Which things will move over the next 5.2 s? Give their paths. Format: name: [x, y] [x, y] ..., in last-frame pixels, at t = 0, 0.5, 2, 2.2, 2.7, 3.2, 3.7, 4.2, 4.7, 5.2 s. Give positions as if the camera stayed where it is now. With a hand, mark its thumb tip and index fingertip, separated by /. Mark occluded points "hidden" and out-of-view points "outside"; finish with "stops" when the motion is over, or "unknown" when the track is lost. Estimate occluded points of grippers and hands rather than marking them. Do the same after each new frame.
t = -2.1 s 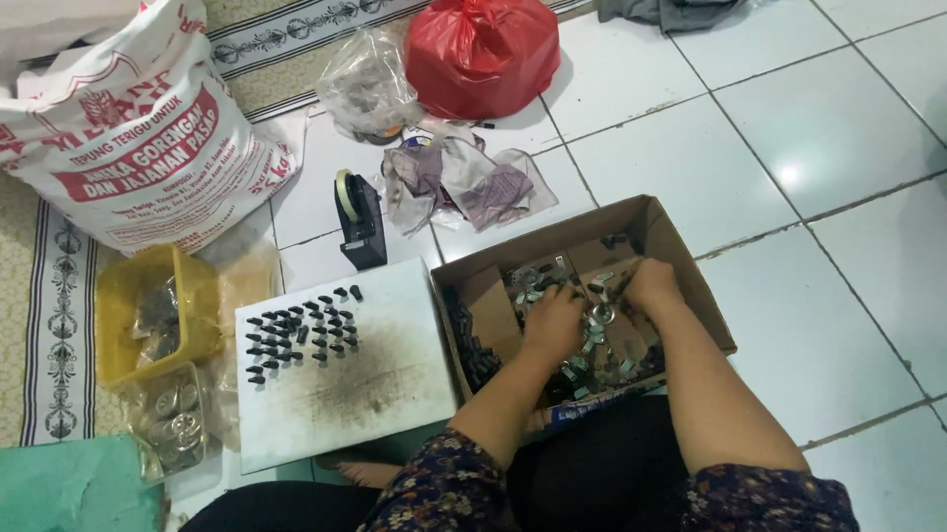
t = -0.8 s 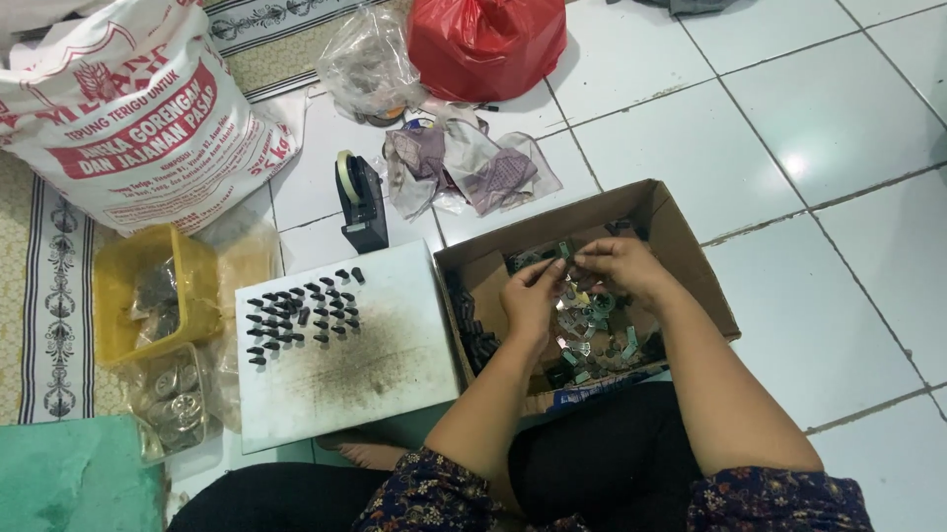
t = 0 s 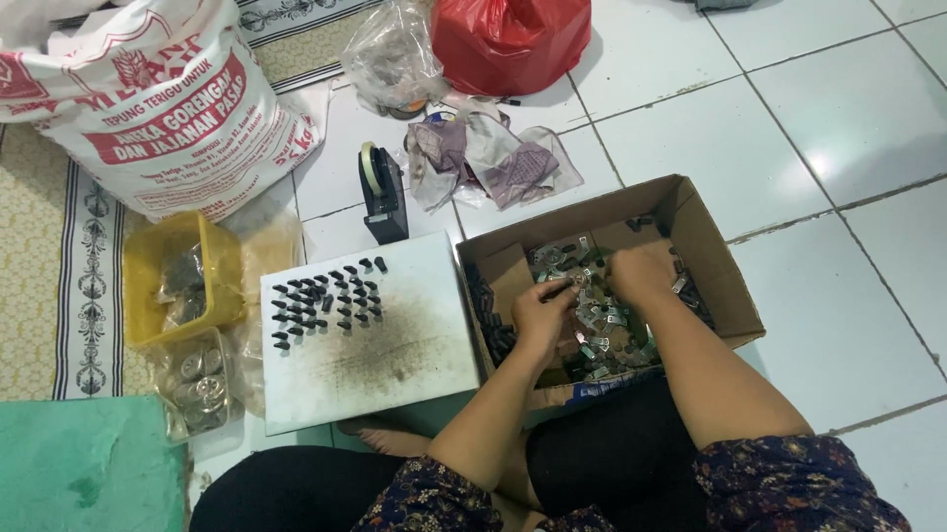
small black plastic part: hidden hidden [571, 275] [571, 278] [564, 280] [557, 291] [551, 304] [565, 295] [569, 295] [555, 289]
left hand: [577, 289]/[565, 282] [580, 303]/[569, 287] [565, 272]/[565, 269] [565, 274]/[565, 270] [562, 276]/[563, 275] [558, 296]/[552, 287] [551, 309]/[547, 297] [569, 295]/[562, 294] [569, 293]/[571, 293] [553, 285]/[553, 287]
right hand: [613, 284]/[616, 281] [617, 280]/[620, 283] [576, 280]/[578, 272] [573, 284]/[577, 272] [578, 284]/[589, 266] [610, 291]/[612, 275] [593, 296]/[595, 297] [573, 303]/[570, 283] [571, 304]/[567, 285] [563, 292]/[561, 279]

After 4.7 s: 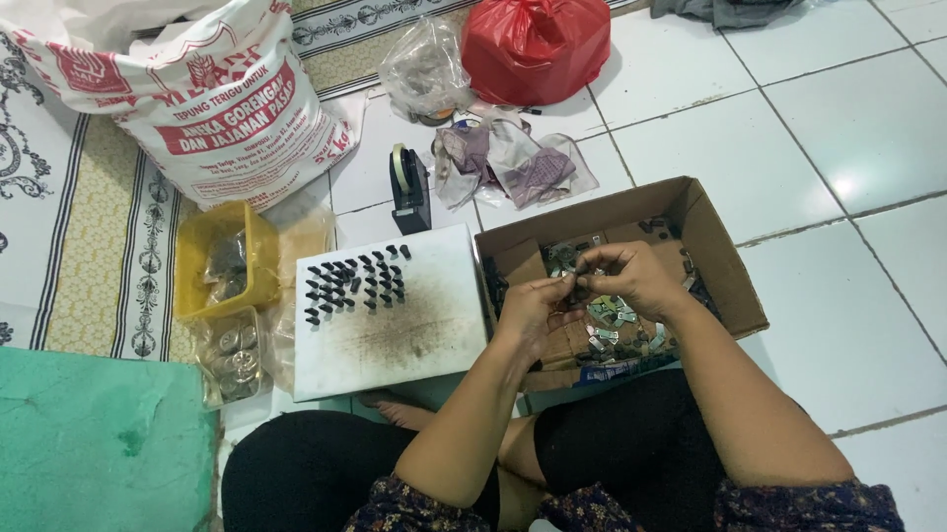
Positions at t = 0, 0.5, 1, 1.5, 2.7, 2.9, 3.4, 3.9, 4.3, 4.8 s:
small black plastic part: [576, 278] [562, 269] [517, 298] [496, 334] [488, 334] [485, 335] [496, 329] [451, 329] [414, 318] [376, 285]
left hand: [575, 275]/[578, 278] [561, 266]/[562, 270] [519, 311]/[486, 248] [496, 342]/[470, 283] [488, 347]/[464, 294] [487, 346]/[462, 296] [494, 336]/[486, 314] [443, 333]/[441, 325] [412, 324]/[405, 316] [346, 290]/[329, 270]
right hand: [577, 285]/[574, 268] [569, 270]/[567, 259] [530, 289]/[525, 283] [507, 333]/[504, 326] [497, 344]/[495, 335] [494, 343]/[491, 336] [498, 330]/[497, 324] [454, 326]/[454, 323] [421, 314]/[419, 311] [373, 290]/[381, 275]

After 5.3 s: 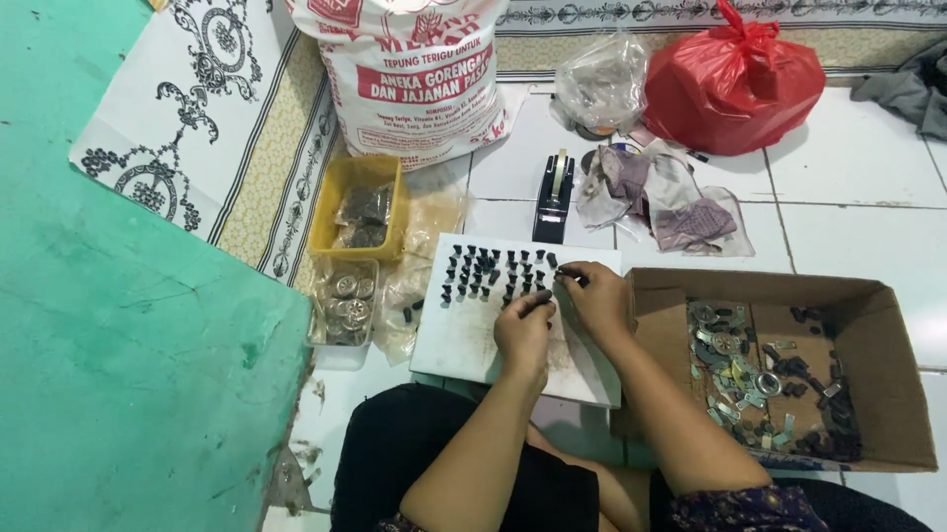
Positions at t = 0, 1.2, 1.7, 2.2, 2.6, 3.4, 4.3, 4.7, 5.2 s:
small black plastic part: hidden hidden hidden [797, 345] [792, 344] [724, 369] [712, 375] [728, 370] [726, 360]
left hand: [554, 308]/[549, 293] [794, 394]/[790, 386] [773, 384]/[781, 370] [809, 352]/[798, 340] [801, 343]/[790, 332] [736, 381]/[725, 366] [736, 391]/[711, 373] [743, 384]/[725, 366] [733, 370]/[719, 352]
right hand: [565, 280]/[563, 268] [873, 391]/[876, 394] [820, 394]/[817, 405] [804, 362]/[806, 350] [791, 363]/[789, 348] [774, 375]/[772, 375] [770, 379]/[772, 373] [764, 368]/[758, 356] [741, 365]/[743, 356]

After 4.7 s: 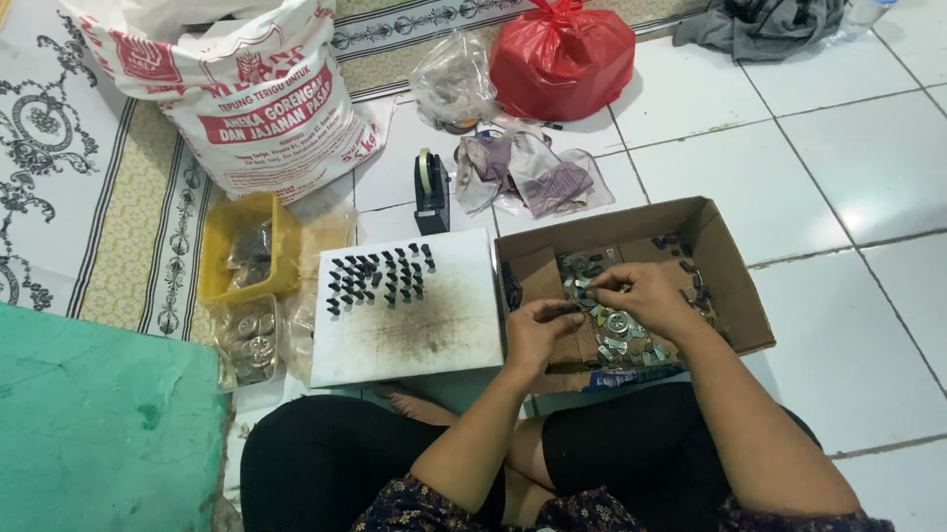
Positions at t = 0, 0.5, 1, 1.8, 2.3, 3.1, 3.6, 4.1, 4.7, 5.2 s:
small black plastic part: [576, 307] [574, 300] [574, 302] [575, 298] [563, 302] [436, 292] [435, 282] [449, 267] stops
left hand: [583, 316]/[572, 304] [575, 306]/[566, 294] [570, 307]/[564, 298] [571, 304]/[566, 293] [561, 305]/[556, 299] [429, 300]/[418, 290] [435, 296]/[424, 283] [463, 306]/[458, 292] [636, 333]/[643, 324] [647, 322]/[654, 303]
right hand: [592, 296]/[588, 287] [581, 299]/[583, 292] [578, 300]/[582, 298] [579, 296]/[576, 298] [564, 306]/[563, 301] [438, 294]/[436, 282] [432, 276]/[429, 270] [471, 279]/[468, 270] [699, 278]/[698, 269] [677, 289]/[674, 283]

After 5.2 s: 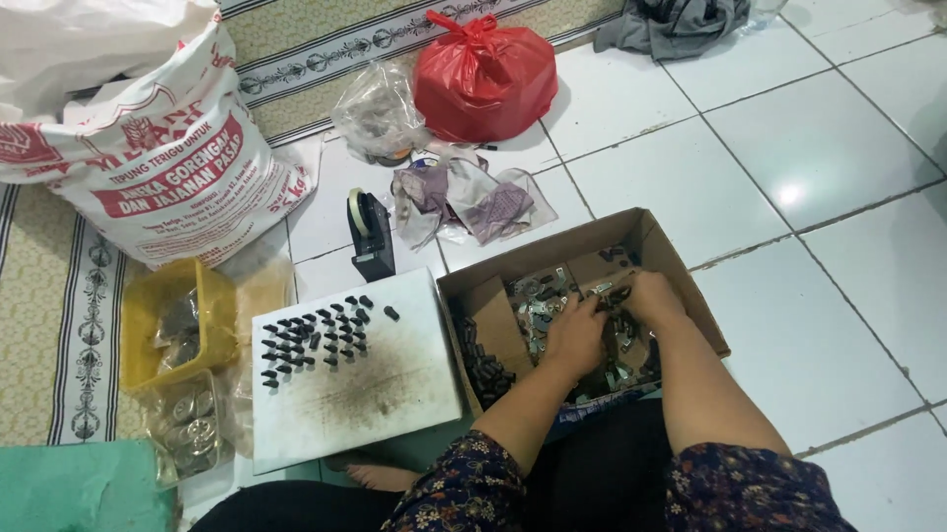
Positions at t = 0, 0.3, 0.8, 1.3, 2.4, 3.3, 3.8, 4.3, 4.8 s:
small black plastic part: hidden hidden [571, 306] [552, 331] [540, 324] [496, 323] [500, 331] [502, 338] [437, 331]
left hand: [598, 342]/[603, 321] [585, 314]/[588, 286] [574, 315]/[569, 299] [561, 341]/[551, 328] [544, 334]/[538, 318] [487, 337]/[480, 326] [490, 339]/[485, 332] [497, 347]/[490, 337] [434, 344]/[427, 334]
right hand: [626, 299]/[623, 292] [608, 285]/[608, 274] [588, 288]/[590, 272] [612, 301]/[608, 299] [565, 294]/[571, 288] [498, 326]/[490, 312] [501, 336]/[495, 326] [504, 345]/[502, 331] [438, 336]/[443, 322]

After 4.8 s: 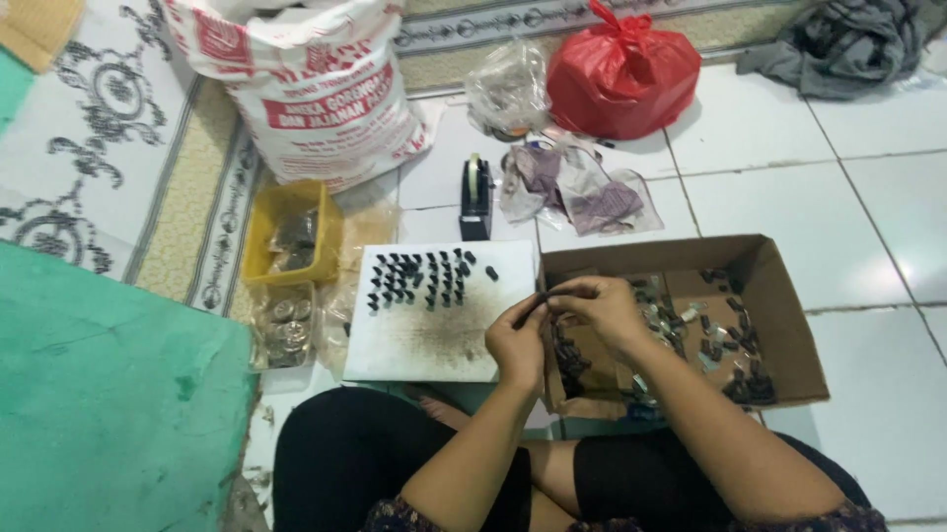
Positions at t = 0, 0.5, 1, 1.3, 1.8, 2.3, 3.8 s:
small black plastic part: [543, 299] [477, 291] stops
left hand: [544, 307]/[537, 297] [478, 319]/[461, 302] [489, 321]/[475, 306] [496, 317]/[488, 299] [648, 341]/[650, 330] [667, 345]/[668, 337] [649, 323]/[641, 311]
right hand: [549, 301]/[554, 290] [480, 294]/[478, 282] [478, 292]/[474, 279] [493, 285]/[489, 271] [726, 305]/[723, 295] [708, 316]/[717, 312] [692, 321]/[697, 310]

